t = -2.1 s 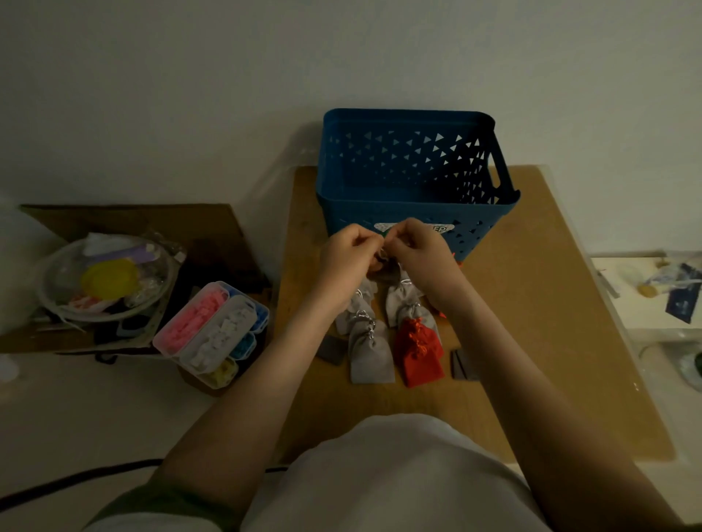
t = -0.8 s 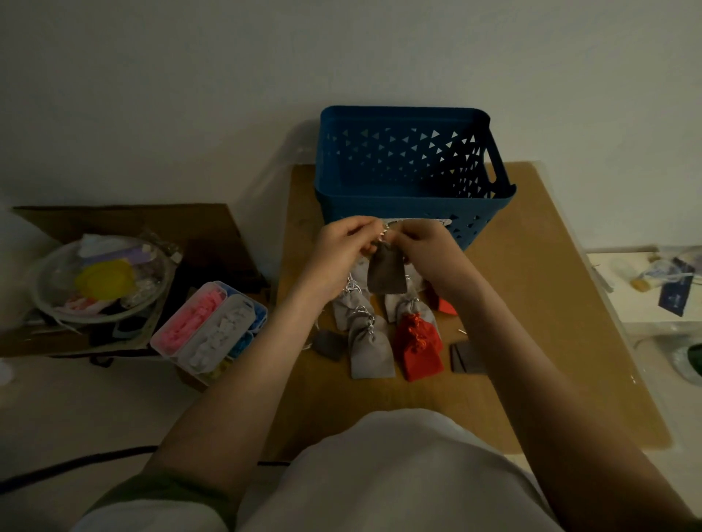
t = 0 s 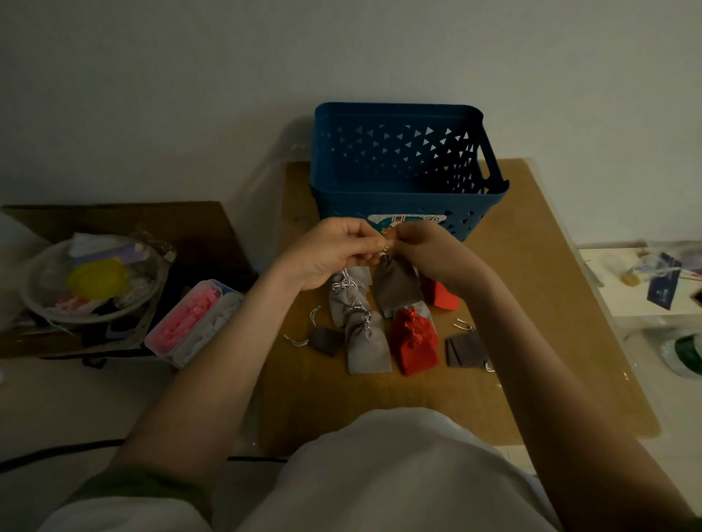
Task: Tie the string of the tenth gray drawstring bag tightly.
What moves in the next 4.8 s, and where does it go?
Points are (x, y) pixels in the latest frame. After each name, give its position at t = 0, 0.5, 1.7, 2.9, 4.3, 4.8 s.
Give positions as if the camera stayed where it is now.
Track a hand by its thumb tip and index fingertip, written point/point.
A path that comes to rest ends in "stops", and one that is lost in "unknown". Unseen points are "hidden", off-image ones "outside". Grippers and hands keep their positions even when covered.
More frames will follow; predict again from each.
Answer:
small dark gray drawstring bag: (396, 285) (387, 282) (377, 263) (385, 264) (398, 274) (418, 291)
left hand: (383, 247)/(384, 245) (375, 248)/(378, 230) (369, 240)/(369, 243) (377, 226)/(373, 226) (378, 242)/(378, 250) (416, 256)/(417, 266)
right hand: (386, 243)/(380, 254) (387, 241)/(380, 247) (378, 238)/(372, 243) (388, 238)/(383, 240) (401, 249)/(401, 253) (420, 281)/(422, 268)

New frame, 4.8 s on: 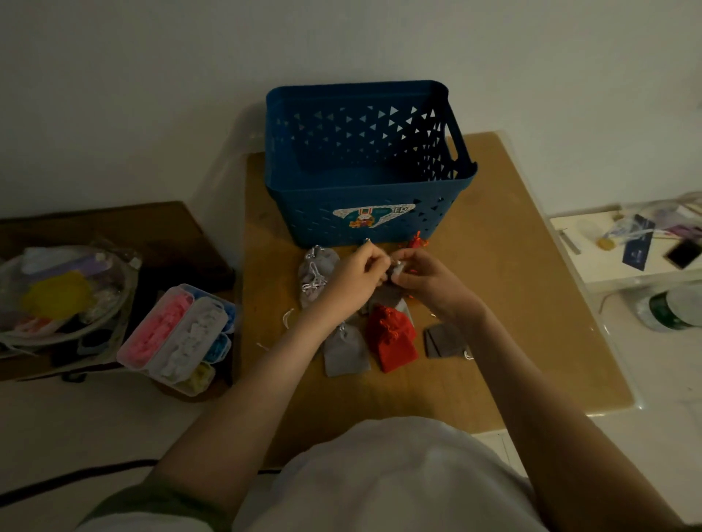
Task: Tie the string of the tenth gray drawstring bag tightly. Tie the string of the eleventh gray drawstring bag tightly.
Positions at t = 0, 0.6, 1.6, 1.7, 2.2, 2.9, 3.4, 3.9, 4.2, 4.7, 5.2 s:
small dark gray drawstring bag: (389, 291) (424, 302) (422, 309) stops
small dark gray drawstring bag: (448, 340) (448, 340) (399, 318) (387, 312) (337, 284) (341, 283) (368, 283) (351, 277) (356, 284) (377, 296) (362, 294)
left hand: (384, 255)/(386, 264) (385, 292)/(388, 299) (399, 272)/(395, 292) (387, 268)/(388, 286) (312, 243)/(333, 250) (327, 247)/(345, 259) (351, 256)/(361, 264) (345, 251)/(355, 269) (339, 247)/(341, 264) (356, 254)/(367, 273) (340, 253)/(347, 267)
right hand: (391, 279)/(393, 265) (422, 302)/(426, 278) (393, 301)/(388, 269) (382, 297)/(379, 261) (345, 264)/(341, 264) (365, 254)/(367, 259) (338, 253)/(338, 249) (341, 239)/(344, 247) (340, 250)/(341, 252) (347, 243)/(342, 249) (358, 253)/(356, 256)

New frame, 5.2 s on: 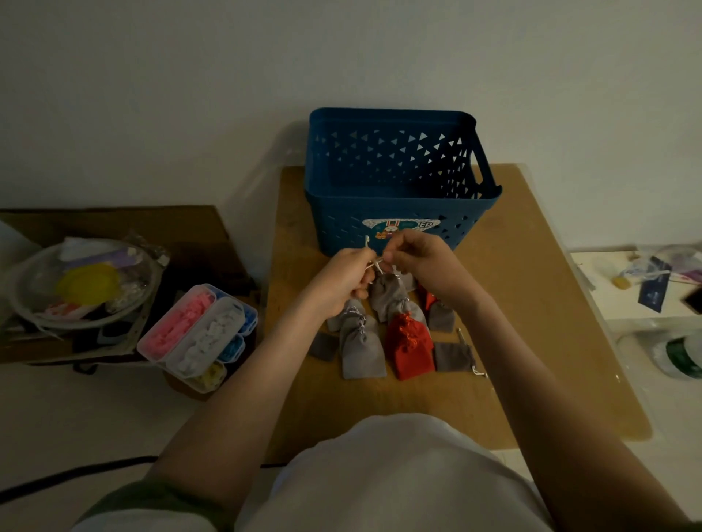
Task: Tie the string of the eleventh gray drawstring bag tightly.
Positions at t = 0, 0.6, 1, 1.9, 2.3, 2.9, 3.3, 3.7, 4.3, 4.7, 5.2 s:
small dark gray drawstring bag: (387, 295) (384, 282) (386, 288) (389, 287) (400, 291) (388, 284) (379, 288) (372, 276) (375, 281) (366, 287) (373, 263)
left hand: (371, 255)/(378, 267) (373, 242)/(381, 253) (376, 246)/(385, 253) (374, 254)/(375, 251) (383, 255)/(380, 252) (375, 253)/(375, 254) (372, 250)/(372, 251) (363, 240)/(362, 248) (376, 253)/(376, 259) (366, 240)/(367, 242) (369, 238)/(369, 237)
right hand: (388, 255)/(387, 257) (374, 261)/(373, 256) (378, 260)/(376, 262) (386, 254)/(370, 256) (387, 261)/(380, 267) (397, 248)/(389, 243) (385, 257)/(378, 255) (387, 260)/(384, 264) (385, 254)/(372, 255) (369, 263)/(368, 268) (379, 238)/(373, 242)

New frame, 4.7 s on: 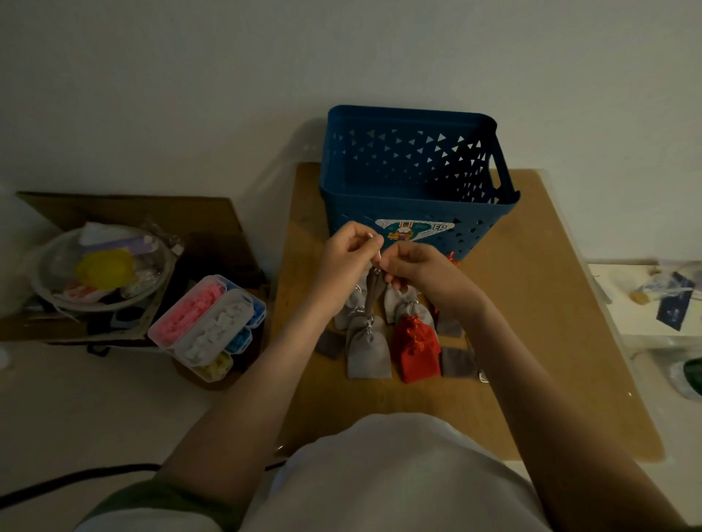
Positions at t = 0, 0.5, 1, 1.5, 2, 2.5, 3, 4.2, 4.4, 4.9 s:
small dark gray drawstring bag: (375, 287) (384, 263) (376, 273) (369, 283) (379, 295) (384, 297) (387, 279) (377, 276) stops
left hand: (378, 239)/(379, 242) (381, 238)/(381, 237) (380, 238)/(383, 239) (380, 240)/(393, 239) (388, 258)/(397, 263) (392, 249)/(399, 259) (377, 237)/(379, 234) (375, 228)/(377, 237) (379, 228)/(381, 237) (375, 237)/(379, 240)
right hand: (379, 263)/(379, 268) (391, 238)/(385, 242) (400, 244)/(384, 243) (410, 240)/(406, 258) (396, 251)/(393, 257) (389, 243)/(387, 247) (388, 240)/(387, 243) (382, 233)/(383, 241) (386, 233)/(385, 239) (370, 240)/(376, 244)

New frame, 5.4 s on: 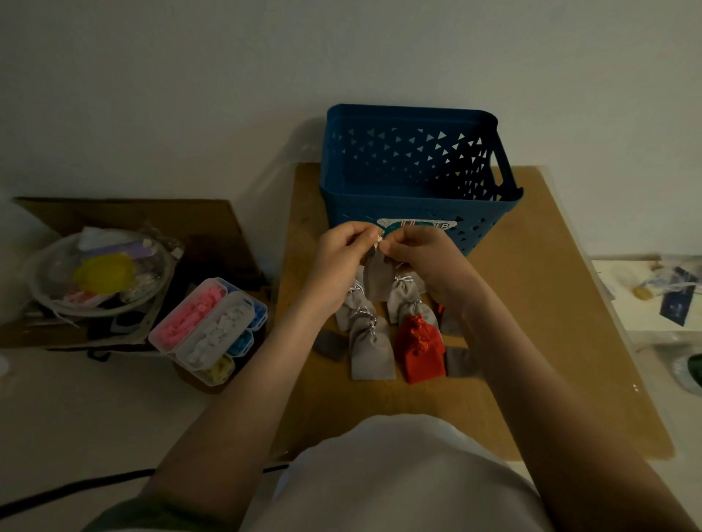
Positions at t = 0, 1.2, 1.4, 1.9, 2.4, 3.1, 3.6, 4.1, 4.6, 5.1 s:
small dark gray drawstring bag: (378, 276) (390, 280) (405, 284) (397, 285) (385, 269) (385, 279) (374, 274) (392, 263) (435, 303) (454, 326)
left hand: (373, 231)/(383, 230) (388, 239)/(397, 238) (390, 248)/(394, 243) (383, 244)/(381, 233) (381, 233)/(378, 226) (377, 239)/(371, 228) (369, 234)/(366, 219) (378, 234)/(377, 240) (421, 277)/(422, 285) (437, 311)/(431, 320)
right hand: (378, 245)/(380, 251) (388, 246)/(385, 250) (395, 248)/(389, 248) (394, 251)/(390, 250) (395, 237)/(379, 241) (390, 245)/(389, 249) (385, 240)/(383, 246) (404, 242)/(404, 248) (439, 296)/(431, 279) (455, 328)/(459, 321)

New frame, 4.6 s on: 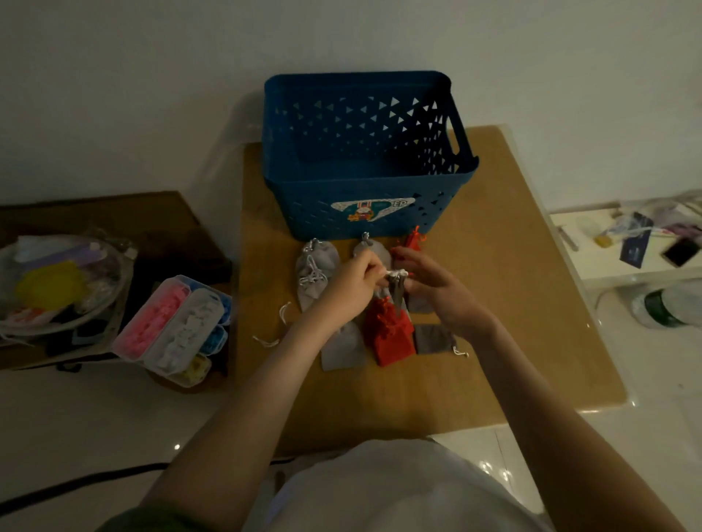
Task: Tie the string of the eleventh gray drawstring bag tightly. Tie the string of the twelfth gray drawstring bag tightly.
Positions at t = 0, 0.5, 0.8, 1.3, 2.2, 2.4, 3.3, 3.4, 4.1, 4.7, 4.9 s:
small dark gray drawstring bag: (396, 291) (423, 305) stops
small dark gray drawstring bag: (433, 339) (433, 339) (433, 339) (444, 339) (399, 317) (384, 306) (379, 277) (388, 274) (377, 282) (379, 283) (375, 276)
left hand: (380, 265)/(382, 273) (403, 294)/(398, 303) (408, 297)/(402, 309) (426, 298)/(423, 306) (389, 314)/(388, 342) (365, 288)/(363, 313) (363, 244)/(374, 245) (367, 248)/(378, 249) (357, 220)/(370, 233) (354, 239)/(351, 238) (353, 233)/(349, 233)
right hand: (401, 281)/(392, 264) (424, 306)/(427, 299) (431, 340)/(447, 307) (453, 332)/(453, 321) (410, 308)/(406, 303) (408, 287)/(405, 291) (358, 226)/(349, 225) (355, 227)/(347, 227) (359, 244)/(353, 239) (357, 251)/(359, 254) (359, 234)/(347, 237)

